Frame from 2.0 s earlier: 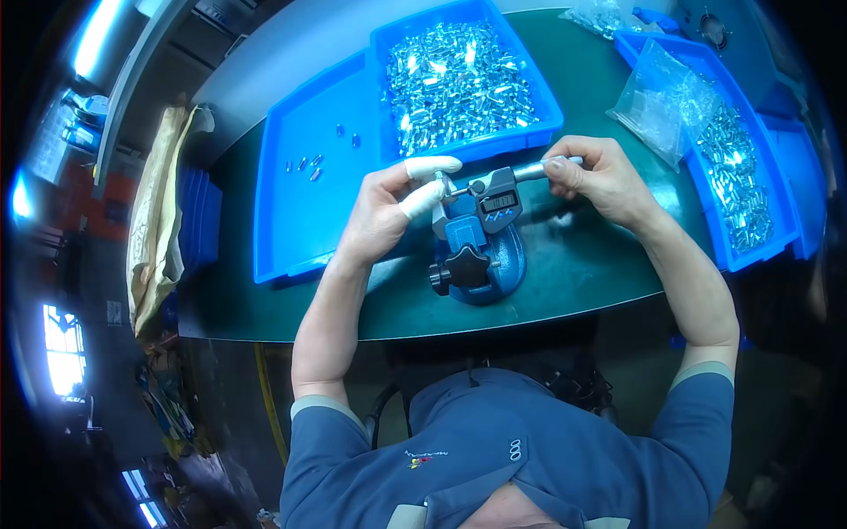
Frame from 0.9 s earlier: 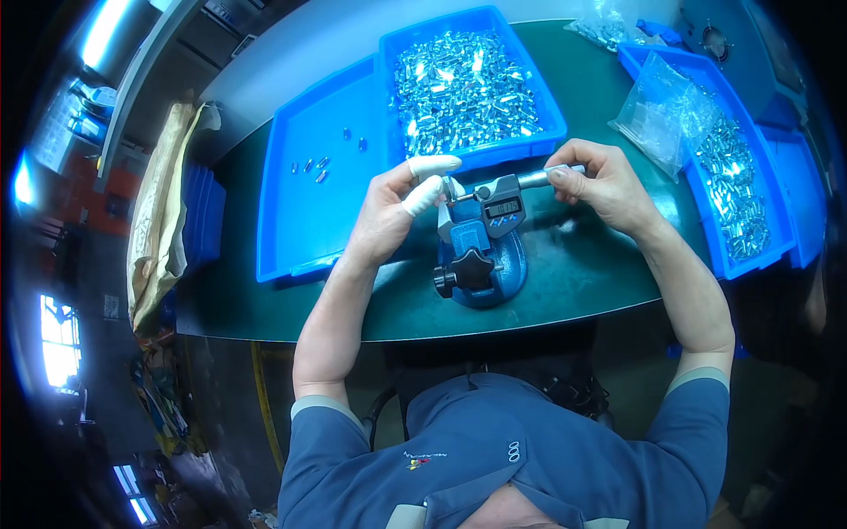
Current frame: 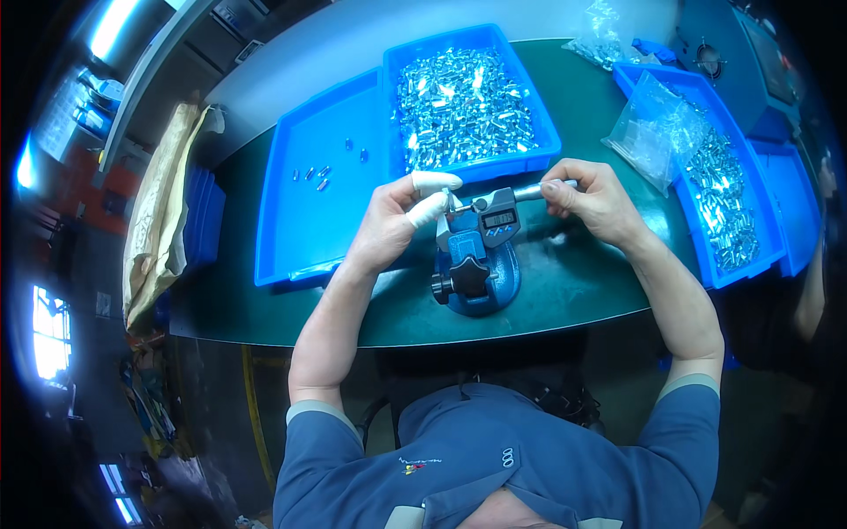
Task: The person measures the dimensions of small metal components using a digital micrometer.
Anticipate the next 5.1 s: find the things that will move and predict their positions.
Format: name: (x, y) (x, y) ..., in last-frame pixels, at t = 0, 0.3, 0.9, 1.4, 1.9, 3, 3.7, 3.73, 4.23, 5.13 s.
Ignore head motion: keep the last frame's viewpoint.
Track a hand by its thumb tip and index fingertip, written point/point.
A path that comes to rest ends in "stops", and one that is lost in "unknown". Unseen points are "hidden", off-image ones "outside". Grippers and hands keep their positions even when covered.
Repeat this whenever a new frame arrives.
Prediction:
small shiny metal cylinder: (449, 198) (447, 198) (448, 196) (447, 198) (448, 197) hidden (352, 154) stops
small shiny metal cylinder: hidden hidden hidden hidden hidden (429, 123) (449, 186) (449, 186) (448, 195) (449, 200)
left hand: (447, 199)/(455, 182) (447, 200)/(455, 184) (446, 199)/(455, 185) (448, 199)/(453, 186) (449, 199)/(453, 185) (428, 139)/(424, 126) (447, 193)/(448, 177) (447, 194)/(448, 177) (446, 201)/(449, 185) (447, 201)/(447, 189)

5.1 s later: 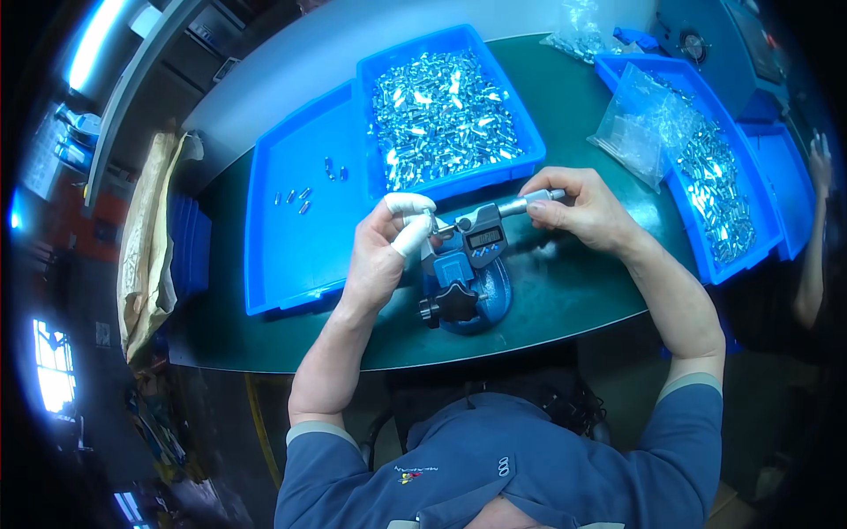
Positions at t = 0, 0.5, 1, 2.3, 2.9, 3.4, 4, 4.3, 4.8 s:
left hand: (430, 219)/(429, 207) (434, 219)/(435, 208) (434, 220)/(435, 209) (434, 217)/(435, 207) (431, 213)/(434, 205) (422, 215)/(422, 210) (336, 156)/(327, 139) (401, 163)/(398, 140) (403, 155)/(401, 146)
right hand: (532, 209)/(525, 204) (537, 199)/(535, 205) (536, 200)/(536, 204) (533, 204)/(531, 203) (530, 196)/(531, 206) (522, 205)/(518, 211) (512, 201)/(510, 207) (513, 201)/(511, 210) (522, 208)/(521, 211)

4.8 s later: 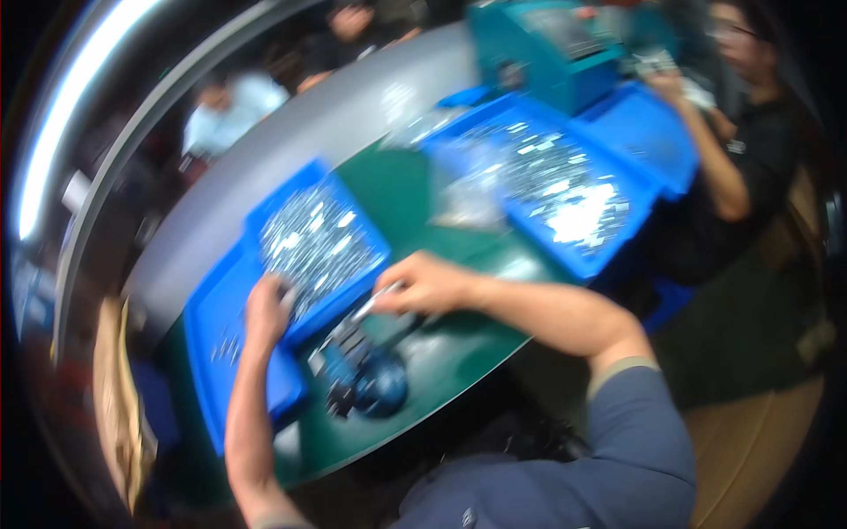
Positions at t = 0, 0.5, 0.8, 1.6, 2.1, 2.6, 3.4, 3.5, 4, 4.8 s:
small shiny metal cylinder: hidden (294, 324) (310, 335) (314, 341) stops
left hand: (293, 292)/(290, 285) (293, 331)/(288, 314) (309, 340)/(307, 321) (310, 344)/(306, 331) (312, 340)/(318, 325) (313, 339)/(321, 324) (313, 337)/(323, 324) (313, 337)/(324, 324) (314, 337)/(322, 322) (318, 342)/(319, 322)

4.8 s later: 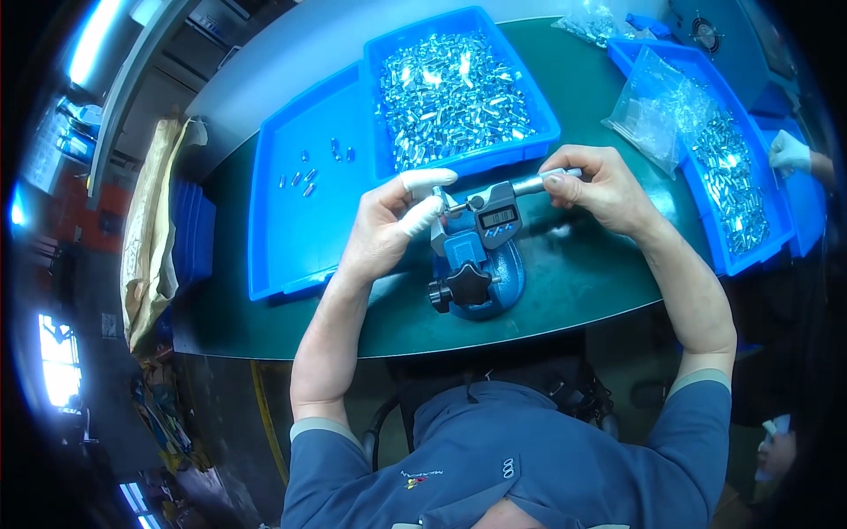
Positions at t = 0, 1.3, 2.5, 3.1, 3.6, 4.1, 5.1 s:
left hand: (441, 201)/(448, 177) (444, 198)/(450, 179) (443, 195)/(446, 180) (439, 193)/(445, 178) (436, 189)/(444, 172) (442, 195)/(444, 174) (369, 162)/(366, 141)

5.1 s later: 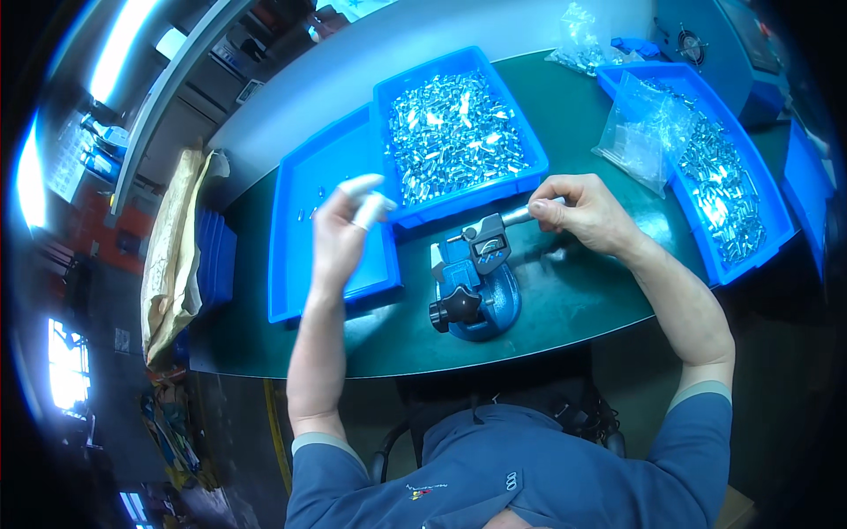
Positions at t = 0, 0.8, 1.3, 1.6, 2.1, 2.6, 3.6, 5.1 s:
small shiny metal cylinder: hidden (434, 161) (435, 228) stops
left hand: (380, 199)/(376, 180) (426, 169)/(425, 159) (432, 233)/(436, 215) (435, 232)/(441, 215) (436, 234)/(442, 218) unknown

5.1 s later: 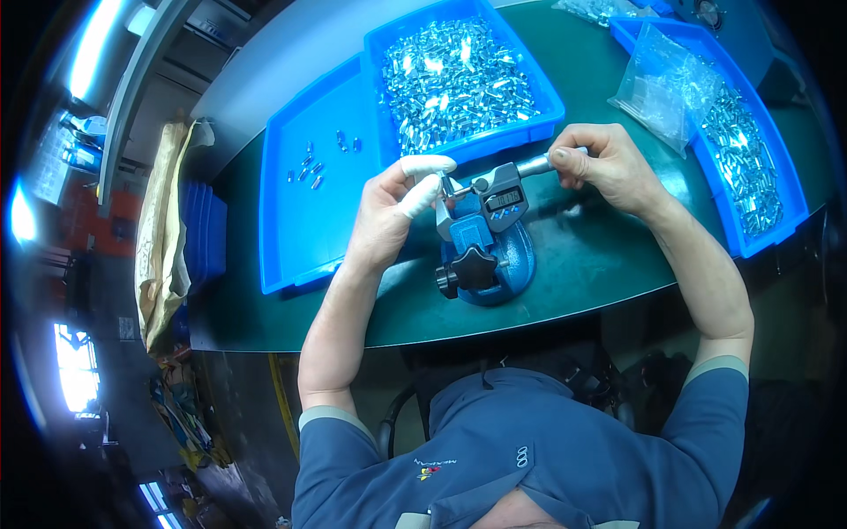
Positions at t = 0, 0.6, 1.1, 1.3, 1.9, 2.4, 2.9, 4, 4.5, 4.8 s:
small shiny metal cylinder: (446, 183) (430, 176) (346, 167) (321, 165) stops
small shiny metal cylinder: hidden hidden hidden hidden (439, 112) (437, 172) (447, 182) hidden (449, 182) (450, 183)
left hand: (440, 178)/(447, 165) (421, 172)/(427, 157) (389, 132)/(382, 114) (451, 111)/(454, 91) (435, 127)/(430, 113) (431, 176)/(437, 156) (443, 183)/(452, 160) unknown

